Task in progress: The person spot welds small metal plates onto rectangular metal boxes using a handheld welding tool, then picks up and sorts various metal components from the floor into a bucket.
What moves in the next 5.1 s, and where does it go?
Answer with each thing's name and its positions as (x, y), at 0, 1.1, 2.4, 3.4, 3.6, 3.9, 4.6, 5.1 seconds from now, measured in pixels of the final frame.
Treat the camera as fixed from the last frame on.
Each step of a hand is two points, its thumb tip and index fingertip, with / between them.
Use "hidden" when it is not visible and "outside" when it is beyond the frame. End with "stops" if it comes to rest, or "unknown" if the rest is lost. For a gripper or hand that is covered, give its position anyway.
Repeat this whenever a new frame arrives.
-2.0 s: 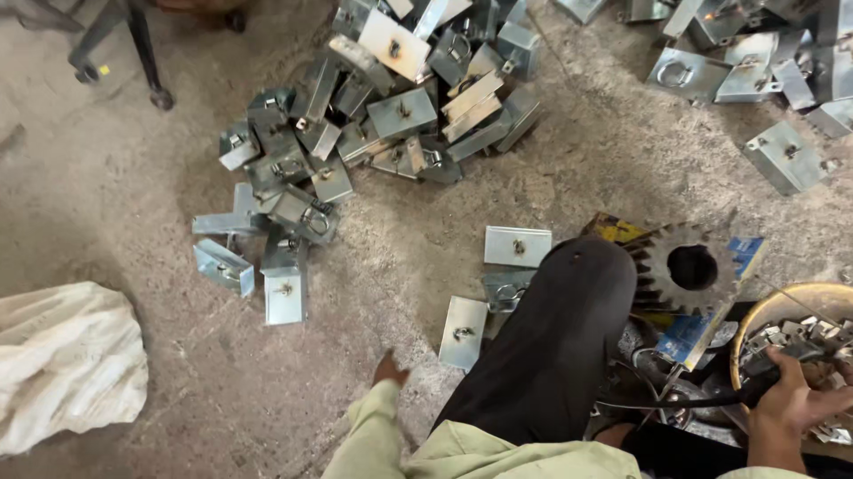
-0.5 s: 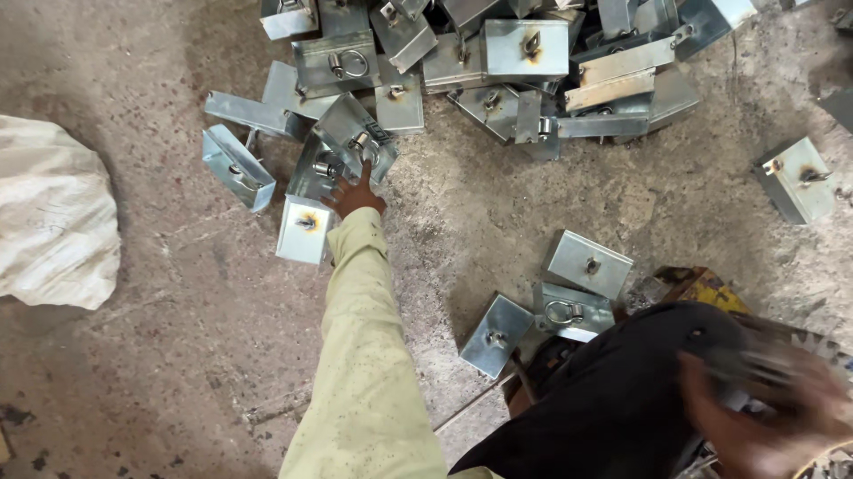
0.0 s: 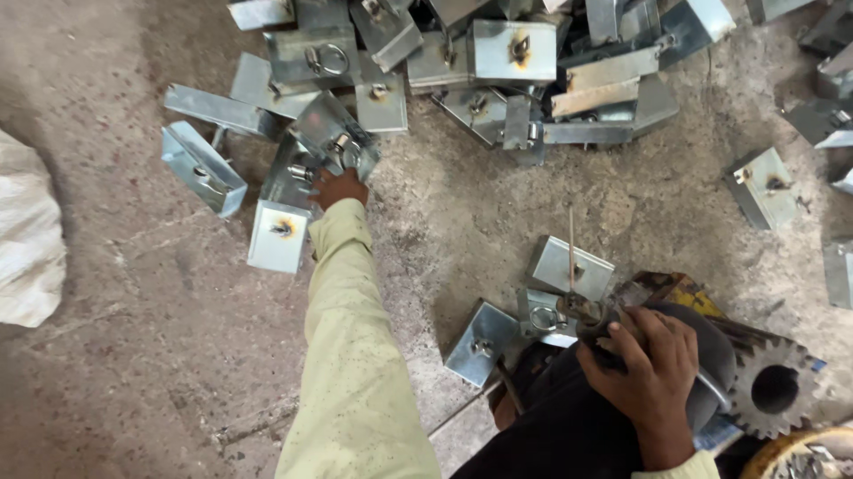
black welding electrode holder: (602, 333) (611, 320) (602, 314) (579, 311) (578, 306) (568, 308) (566, 304) (560, 296)
galvanized metal box with ring: (333, 134) (443, 276) (444, 290) stops
silver metal box with scorch mark: (279, 237) (279, 237) (273, 226) (473, 263) stops
bluish metal box with ring: (203, 169) (203, 169) (203, 169) (203, 169) (188, 158) (209, 172) (414, 296) (414, 296)
galvanized metal box with tabs: (221, 112) (221, 112) (221, 112) (221, 112) (221, 112) (221, 112) (221, 112) (189, 112)
left hand: (359, 184)/(353, 176) (432, 298)/(424, 283) (319, 267)/(253, 248) (346, 229)/(289, 204) (267, 174)/(207, 174) (254, 185)/(248, 192) (373, 191)/(356, 151) (240, 114)/(234, 97)
right hand: (585, 338)/(617, 325) (592, 332)/(630, 318) (586, 322)/(618, 302) (566, 327)/(592, 304) (566, 320)/(591, 297) (556, 321)/(578, 294) (555, 319)/(580, 288) (549, 311)/(569, 278)

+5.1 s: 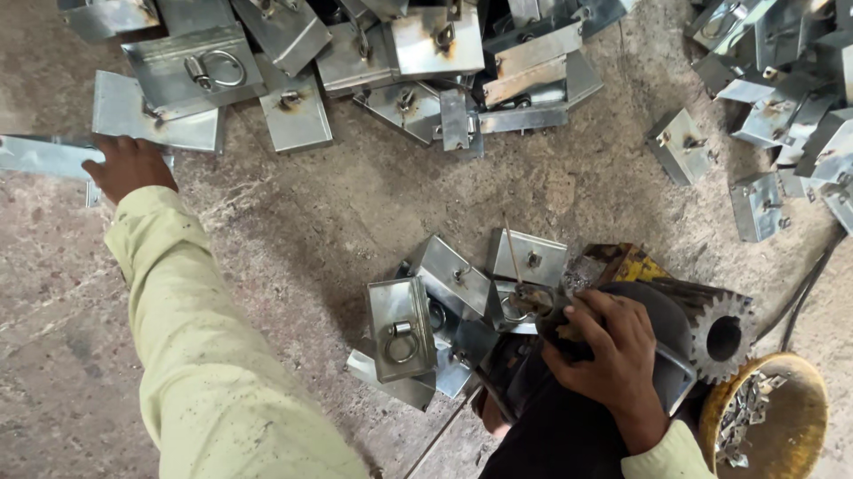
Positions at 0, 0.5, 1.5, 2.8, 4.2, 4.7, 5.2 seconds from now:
black welding electrode holder: (561, 323) (544, 330) (556, 342) (578, 334) (728, 404) outside outside
galvanized metal box with ring: (195, 71) (191, 56) (302, 253) (306, 231) (275, 241) (291, 233) (437, 178)
galvanized metal box with tabs: (77, 160) (152, 215) (152, 215) hidden hidden hidden hidden
silver metal box with scorch mark: (156, 116) (156, 116) (156, 116) (183, 191) (453, 303) (453, 303) hidden
left hand: (146, 151)/(133, 131) (195, 118)/(159, 69) (328, 297)/(314, 287) (236, 204)/(171, 255) (274, 275)/(245, 261) (307, 275)/(283, 281) (475, 207)/(453, 176)
right hand: (549, 336)/(570, 308) (535, 344)/(555, 314) (541, 360)/(569, 331) (551, 340)/(601, 323) (670, 398)/(800, 413) outside outside

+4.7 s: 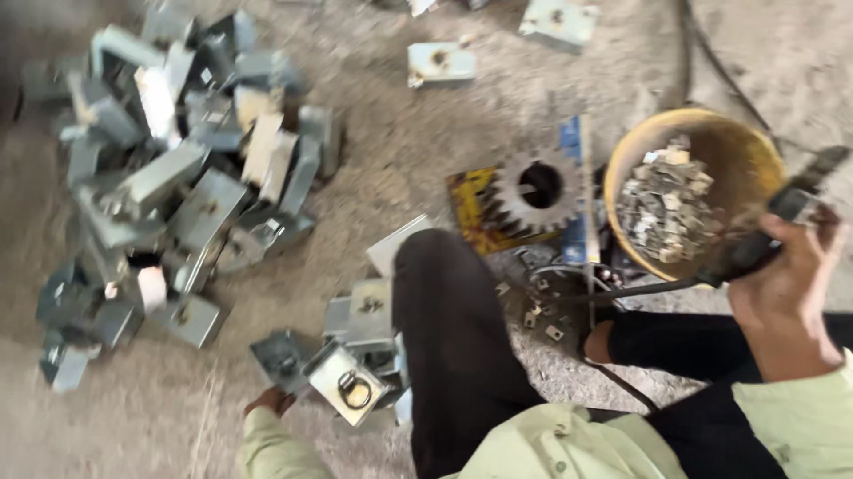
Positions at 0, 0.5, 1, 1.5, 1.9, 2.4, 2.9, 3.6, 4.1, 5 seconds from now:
black welding electrode holder: (773, 226) (764, 236) (711, 204) (716, 196) outside outside outside outside (769, 211) (605, 251)
galvanized metal box with ring: (283, 359) (276, 273) (514, 120) (544, 178) (543, 190) stops
small metal plate with hole: hidden hidden hidden hidden hidden hidden hidden (645, 219) (529, 234) (510, 229)
left hand: (293, 375)/(291, 388) (285, 275)/(259, 276) (506, 156)/(494, 134) (555, 221)/(554, 196) (664, 235)/(665, 211) (733, 241)/(751, 192) (686, 247)/(700, 226) (654, 230)/(650, 218) (546, 237)/(532, 232) (501, 232)/(497, 239)
right hand: (761, 225)/(793, 202) (762, 225)/(803, 205) (708, 196)/(742, 178) (709, 195)/(743, 174) (852, 187)/outside outside outside outside (766, 209)/(797, 188) (595, 263)/(620, 230)

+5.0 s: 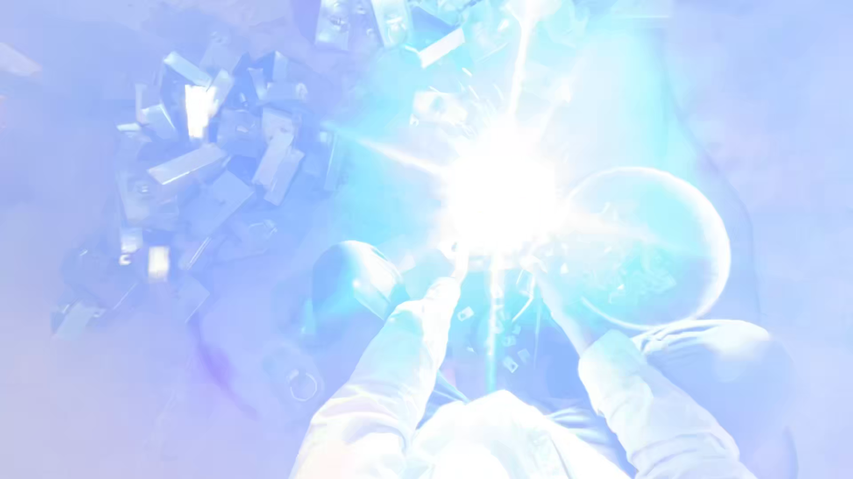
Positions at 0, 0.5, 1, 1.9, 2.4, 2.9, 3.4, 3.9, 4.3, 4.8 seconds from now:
black welding electrode holder: (536, 255) (530, 286) (524, 286) (523, 281) (523, 279) (552, 265) (610, 275) (607, 275) (568, 263) (540, 271)
galvanized metal box with ring: (504, 204) (504, 204) (504, 204) (504, 204) (504, 204) (504, 204) (501, 206) (496, 231) (468, 199) (467, 202)
small metal plate with hole: (474, 235) (466, 232) (469, 233) hidden hidden hidden (469, 238) (528, 269) (509, 212) (510, 216)
left hand: (466, 238)/(463, 245) (464, 242)/(461, 244) (466, 243)/(463, 245) (467, 242)/(465, 248) (467, 247)/(456, 242) (472, 243)/(461, 246) (457, 196)/(439, 188) (463, 237)/(469, 240) (457, 227)/(455, 220) (459, 230)/(458, 228)
right hand: (524, 264)/(552, 239) (504, 295)/(541, 260) (502, 296)/(540, 260) (503, 295)/(532, 261) (504, 296)/(528, 261) (535, 277)/(549, 261) (641, 259)/(620, 255) (630, 257)/(618, 254) (545, 282)/(594, 244) (520, 290)/(557, 248)

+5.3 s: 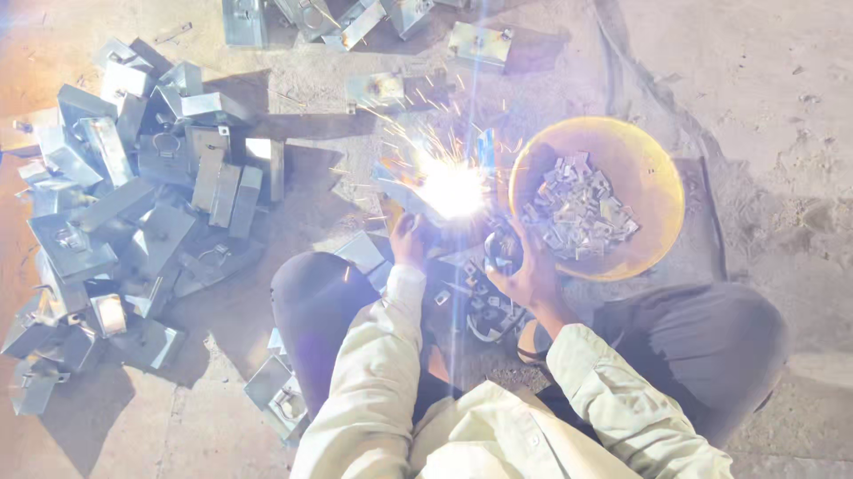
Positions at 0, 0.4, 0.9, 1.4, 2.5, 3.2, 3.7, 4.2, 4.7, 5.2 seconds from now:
black welding electrode holder: (503, 246) (503, 242) (509, 236) (678, 187) (678, 184) (500, 242) (500, 249) (488, 264) stops
galvanized metal box with ring: (420, 184) (419, 180) (423, 175) (454, 187) (463, 190) stops
small metal plate with hole: hidden hidden hidden hidden (447, 233) (420, 226) (436, 227) (434, 228) hidden hidden
left hand: (422, 219)/(418, 215) (418, 216)/(416, 210) (420, 218)/(415, 209) (473, 212)/(476, 210) (460, 237)/(450, 230) (423, 224)/(420, 229) (434, 232)/(434, 235) (432, 233)/(429, 234) (431, 235)/(416, 233) (433, 237)/(422, 240)
right hand: (489, 268)/(512, 217) (491, 263)/(513, 214) (495, 260)/(513, 217) (651, 202)/(717, 171) (656, 200)/(698, 173) (479, 268)/(513, 221) (478, 274)/(514, 228) (471, 287)/(500, 238) stops

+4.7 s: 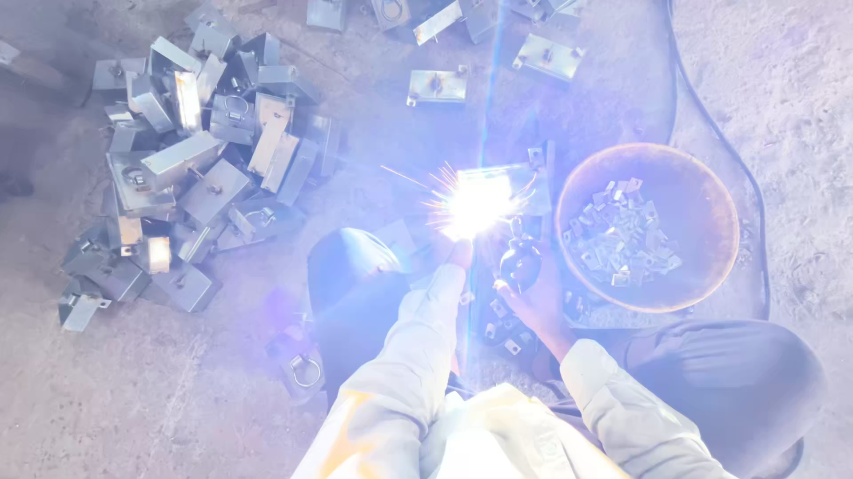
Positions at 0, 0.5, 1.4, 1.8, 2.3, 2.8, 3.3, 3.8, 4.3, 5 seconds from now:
black welding electrode holder: (518, 261) (520, 261) (552, 242) (583, 231) (590, 229) (604, 223) (562, 242) (540, 247) stops
galvanized metal box with ring: (504, 190) (504, 190) (504, 190) (504, 190) (506, 191) (482, 211) (460, 183) (463, 178) (465, 173) (457, 174)
small metal plate with hole: (536, 154) (536, 154) (536, 154) (536, 154) (539, 156) (449, 174) (416, 158) hidden hidden hidden
small metal plate with hole: hidden hidden hidden (470, 228) (472, 222) (516, 247) (505, 197) hidden hidden hidden
left hand: (465, 230)/(450, 226) (466, 232)/(455, 234) (466, 228)/(459, 228) (467, 229)/(462, 232) (463, 173)/(448, 159) (455, 221)/(465, 220) (448, 212)/(445, 204) (456, 212)/(452, 205) (458, 212)/(446, 194) (455, 211)/(452, 206)
right hand: (499, 282)/(534, 239) (499, 282)/(532, 239) (528, 261)/(569, 226) (565, 239)/(609, 215) (570, 241)/(616, 217) (591, 232)/(636, 208) (535, 260)/(582, 222) (520, 267)/(555, 222) (523, 265)/(550, 219) (523, 261)/(549, 215)

